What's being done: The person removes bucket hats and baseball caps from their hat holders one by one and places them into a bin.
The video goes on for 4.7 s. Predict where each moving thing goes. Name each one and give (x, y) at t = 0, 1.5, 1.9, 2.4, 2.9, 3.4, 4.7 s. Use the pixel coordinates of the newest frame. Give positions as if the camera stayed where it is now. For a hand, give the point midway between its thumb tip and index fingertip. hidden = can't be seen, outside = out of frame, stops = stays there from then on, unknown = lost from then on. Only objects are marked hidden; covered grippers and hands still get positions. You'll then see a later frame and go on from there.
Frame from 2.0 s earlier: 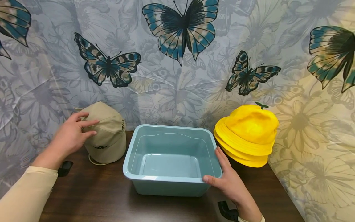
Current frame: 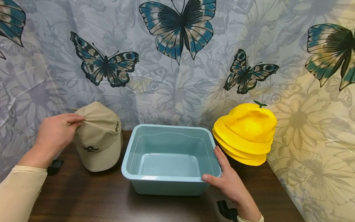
beige baseball cap with SPORT lettering: (98, 134) (81, 120) (83, 120) (90, 114) (110, 117) (138, 126) (166, 146)
left hand: (86, 121) (50, 92) (55, 84) (62, 70) (92, 77) (127, 88) (167, 112)

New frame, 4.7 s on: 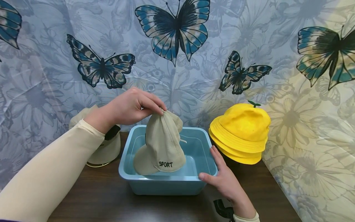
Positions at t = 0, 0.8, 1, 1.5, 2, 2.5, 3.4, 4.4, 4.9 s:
beige baseball cap with SPORT lettering: (163, 145) (166, 153) (167, 154) (165, 156) (169, 161) stops
left hand: (163, 112) (168, 126) (168, 127) (168, 133) (178, 145) (184, 154) (170, 146) (83, 132) (72, 129)

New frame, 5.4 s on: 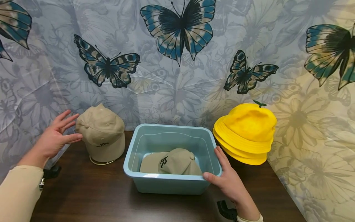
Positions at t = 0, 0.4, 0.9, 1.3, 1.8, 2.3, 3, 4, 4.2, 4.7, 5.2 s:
beige baseball cap with dark front lettering: (102, 133) (102, 133) (101, 133) (102, 133) (102, 133) (96, 131) (86, 132) (72, 133) (70, 133) (74, 130) (78, 132)
left hand: (83, 124) (88, 125) (91, 126) (92, 126) (89, 125) (81, 123) (71, 120) (53, 114) (50, 114) (51, 109) (59, 108)

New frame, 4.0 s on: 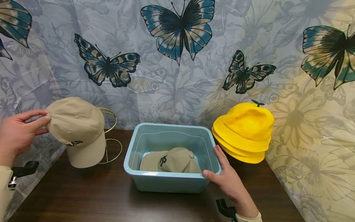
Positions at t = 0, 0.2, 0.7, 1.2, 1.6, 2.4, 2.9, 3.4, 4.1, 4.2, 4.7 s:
beige baseball cap with dark front lettering: (78, 129) (77, 129) (79, 125) (84, 125) (93, 126) (134, 123) (159, 132) (165, 126) (170, 132) (169, 135) (173, 145)
left hand: (53, 113) (51, 112) (52, 108) (60, 107) (72, 102) (120, 97) (154, 103) (160, 98) (167, 107) (168, 110) (171, 125)

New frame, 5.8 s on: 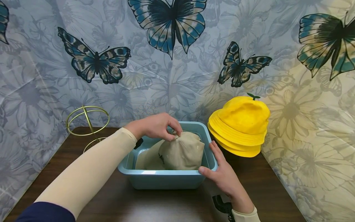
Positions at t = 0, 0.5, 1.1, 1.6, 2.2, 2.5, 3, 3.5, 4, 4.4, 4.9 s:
left hand: (182, 138) (187, 143) (186, 150) (184, 151) (173, 152) (157, 151) (125, 149) (128, 155) (133, 158) (132, 155) (133, 153)

